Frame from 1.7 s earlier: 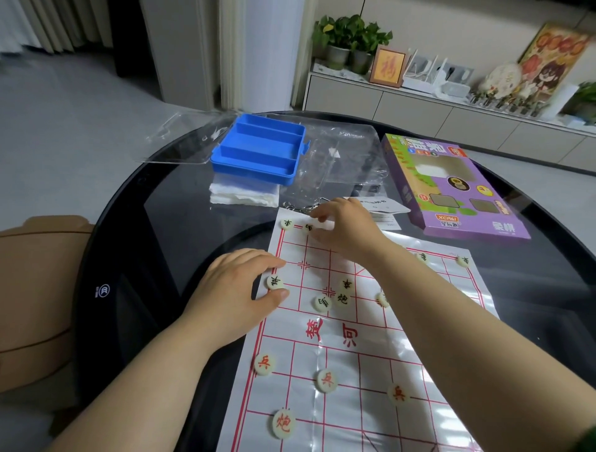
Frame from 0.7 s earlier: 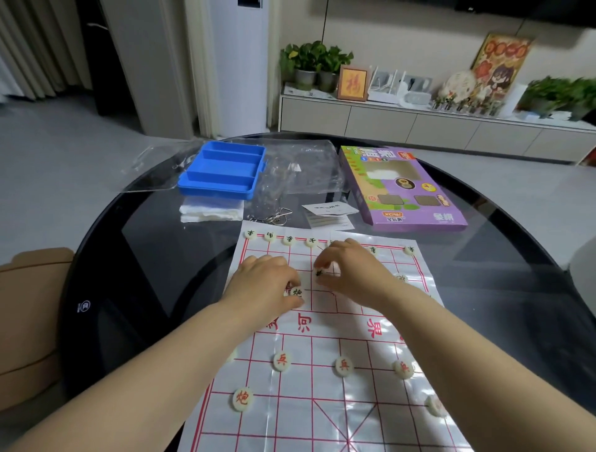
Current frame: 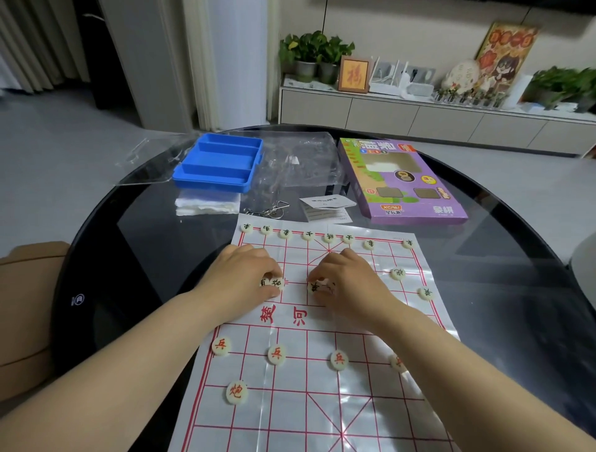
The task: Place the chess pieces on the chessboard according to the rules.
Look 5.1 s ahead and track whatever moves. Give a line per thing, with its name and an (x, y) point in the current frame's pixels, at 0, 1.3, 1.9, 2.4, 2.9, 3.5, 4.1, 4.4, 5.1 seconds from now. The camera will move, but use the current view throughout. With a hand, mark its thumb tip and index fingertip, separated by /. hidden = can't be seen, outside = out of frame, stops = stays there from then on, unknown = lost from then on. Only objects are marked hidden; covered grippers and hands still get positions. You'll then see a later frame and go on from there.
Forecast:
round chess piece, black cannon: (277, 283) (241, 297) (243, 302) (262, 253) (262, 257) stops
round chess piece, black horse: (265, 282) (263, 282) (263, 282) (263, 282) (263, 282) (262, 282) (402, 248) (399, 260) (301, 279)
round chess piece, black soldier: (315, 286) (283, 278) (283, 281) stops
left hand: (290, 278)/(294, 261) (253, 295)/(257, 273) (218, 270)/(225, 259) (216, 267)/(228, 252) (218, 269)/(229, 253) (227, 272)/(228, 251) (253, 293)/(241, 246) (246, 300)/(241, 250) (247, 294)/(241, 249)
right hand: (309, 281)/(297, 266) (273, 274)/(268, 258) (238, 299)/(228, 280) (248, 251)/(267, 244) (252, 258)/(256, 246) (253, 278)/(246, 263) (392, 249)/(392, 243) (395, 262)/(393, 254) (295, 277)/(294, 261)

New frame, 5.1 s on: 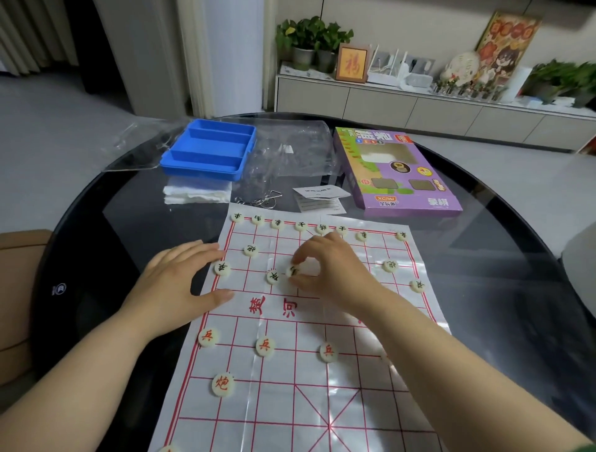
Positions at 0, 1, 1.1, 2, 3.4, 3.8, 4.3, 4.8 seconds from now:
round chess piece, black horse: (292, 270) (406, 226) (405, 228) (380, 228) hidden (381, 234) stops
left hand: (236, 284)/(230, 239) (236, 286)/(228, 238) (237, 286)/(229, 238) (235, 293)/(230, 238) (235, 282)/(228, 234) (235, 285)/(229, 237) (236, 284)/(229, 236) (215, 257)/(217, 236)
right hand: (285, 268)/(286, 251) (402, 226)/(402, 227) (400, 229)/(400, 226) (364, 227)/(359, 219) (326, 252)/(321, 235) (365, 272)/(355, 259) (377, 267)/(368, 252) (320, 238)/(305, 232)

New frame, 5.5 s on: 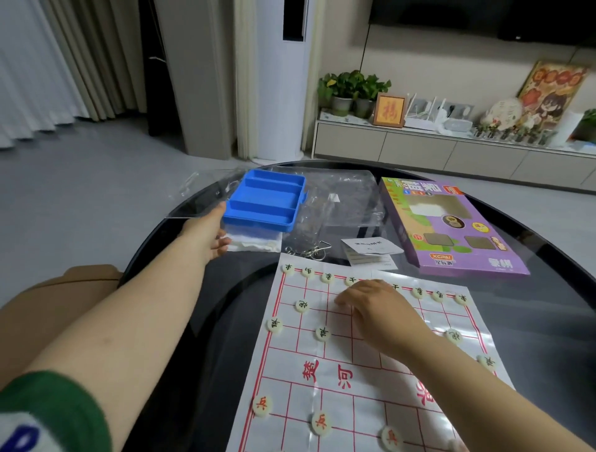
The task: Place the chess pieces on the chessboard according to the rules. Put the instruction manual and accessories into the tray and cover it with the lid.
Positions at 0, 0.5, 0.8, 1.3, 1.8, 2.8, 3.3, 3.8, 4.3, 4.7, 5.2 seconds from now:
blue plastic tray with clear hinged lid: (265, 199) (251, 192) (224, 220) (190, 272) (180, 301) (184, 327) (193, 323) (197, 321) (195, 324) stops
white instruction manual: (371, 250) (371, 250) (366, 249) (360, 250) (349, 220) (190, 311) (191, 312) (194, 313) (177, 314) stops
bunch of metal puzzle rings: (309, 251) (309, 251) (309, 251) (309, 251) (309, 251) (309, 251) (309, 251) (297, 252) (300, 251) (286, 239) (79, 376)
left hand: (226, 201)/(223, 218) (213, 193)/(211, 198) (171, 228)/(174, 228) (125, 282)/(131, 277) (111, 312)/(120, 302) (83, 357)/(82, 360) (187, 334)/(201, 321) (183, 335)/(200, 337) (144, 331)/(168, 316) (136, 330)/(149, 305) (58, 342)/(71, 319)
right hand: (349, 297)/(324, 287) (377, 272)/(370, 263) (364, 249)/(373, 231) (368, 254)/(385, 247) (364, 221)/(362, 207) (203, 300)/(204, 280) (251, 268)/(249, 259) (310, 250)/(300, 237) (316, 240)/(314, 241) (307, 227)/(304, 222) (177, 312)/(169, 324)

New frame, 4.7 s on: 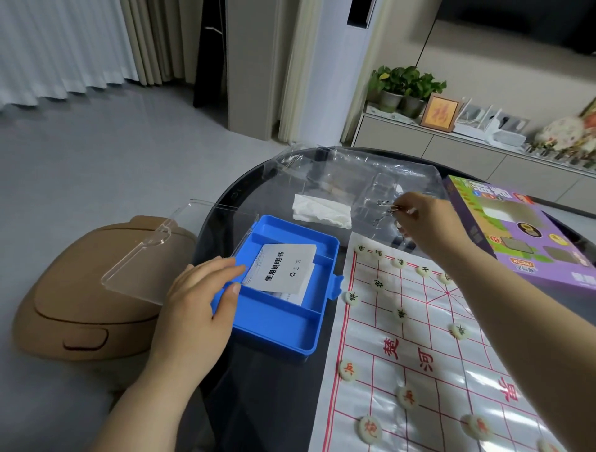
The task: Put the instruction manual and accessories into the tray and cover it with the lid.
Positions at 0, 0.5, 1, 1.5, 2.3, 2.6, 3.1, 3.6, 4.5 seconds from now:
blue plastic tray with clear hinged lid: (281, 283) (281, 283) (274, 278) (283, 278) (282, 269) (278, 266) (286, 256) (284, 261) (272, 275)
white instruction manual: (281, 270) (281, 270) (281, 270) (281, 270) (273, 263) (270, 260) (277, 250) (277, 255) (266, 268)
bunch of metal puzzle rings: (391, 212) (268, 295) (227, 373) (227, 373) (290, 340) (280, 337) (283, 351) (287, 362) (286, 356)
left hand: (233, 278)/(243, 257) (164, 276)/(174, 256) (144, 285)/(122, 283) (197, 267)/(184, 225) (276, 289)/(239, 244) (277, 285)/(231, 235) (253, 264)/(225, 226) (255, 269)/(250, 246) (250, 277)/(247, 253)
right hand: (396, 207)/(390, 204) (280, 267)/(280, 275) (268, 285)/(249, 278) (351, 271)/(333, 254) (338, 265)/(326, 259) (337, 260)/(324, 253) (323, 241)/(305, 250) (320, 242)/(310, 256) (350, 286)/(339, 267)

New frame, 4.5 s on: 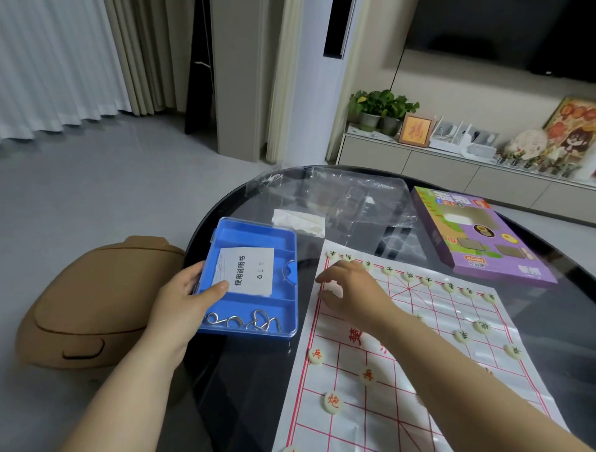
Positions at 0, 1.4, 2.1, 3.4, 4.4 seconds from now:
blue plastic tray with clear hinged lid: (250, 277) (397, 230) (395, 244) (269, 272) (210, 283)
white instruction manual: (244, 271) (397, 217) (391, 229) (254, 267) (187, 273)
bunch of metal puzzle rings: (244, 322) (407, 239) (402, 250) (235, 357) (138, 357)
clear moulded plastic insert: (304, 198) (312, 192) (296, 196) (219, 342) (204, 341)
left hand: (229, 278)/(226, 258) (295, 191)/(270, 197) (273, 188)/(239, 180) (175, 276)/(169, 285) (164, 267)/(170, 260)
right hand: (318, 284)/(310, 269) (431, 230)/(423, 224) (429, 237)/(428, 227) (310, 263)/(301, 253) (248, 261)/(251, 271)

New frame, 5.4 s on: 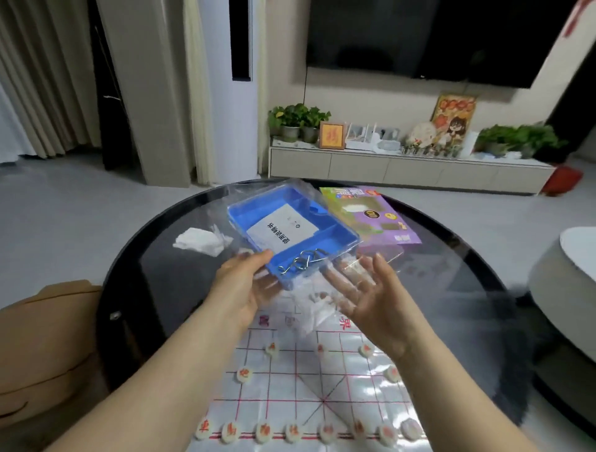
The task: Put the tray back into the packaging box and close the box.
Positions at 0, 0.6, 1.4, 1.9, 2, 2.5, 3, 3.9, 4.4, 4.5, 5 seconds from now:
blue plastic tray with clear hinged lid: (292, 230) (449, 251) (488, 275) (526, 322) (530, 335) (531, 354) (537, 347) (527, 340) (525, 340) (527, 340) (528, 333)
white instruction manual: (282, 229) (438, 247) (479, 271) (515, 317) (519, 331) (521, 349) (525, 340) (516, 334) (514, 334) (516, 334) (515, 325)
bunch of metal puzzle rings: (302, 260) (458, 279) (501, 302) (547, 355) (555, 371) (559, 394) (560, 382) (548, 373) (547, 374) (549, 374) (540, 362)
clear moulded plastic insert: (307, 252) (460, 276) (502, 297) (548, 353) (554, 368) (556, 389) (560, 375) (548, 369) (548, 370) (550, 370) (545, 360)
purple packaging box: (370, 216) (370, 216) (389, 217) (449, 236) (458, 243) (461, 259) (458, 257) (460, 260) (461, 262) (463, 262) (468, 265)
left hand: (274, 255)/(273, 255) (405, 236)/(408, 266) (383, 236)/(383, 225) (433, 239)/(431, 236) (441, 248)/(437, 244) (449, 279)/(457, 279) (430, 287)/(442, 283) (435, 288)/(441, 284) (440, 293)/(444, 287) (440, 292)/(445, 286) (462, 299)/(476, 281)
right hand: (373, 252)/(341, 248) (489, 283)/(492, 279) (540, 298)/(537, 305) (593, 363)/outside outside outside outside outside/(592, 374) outside outside (594, 376)/outside

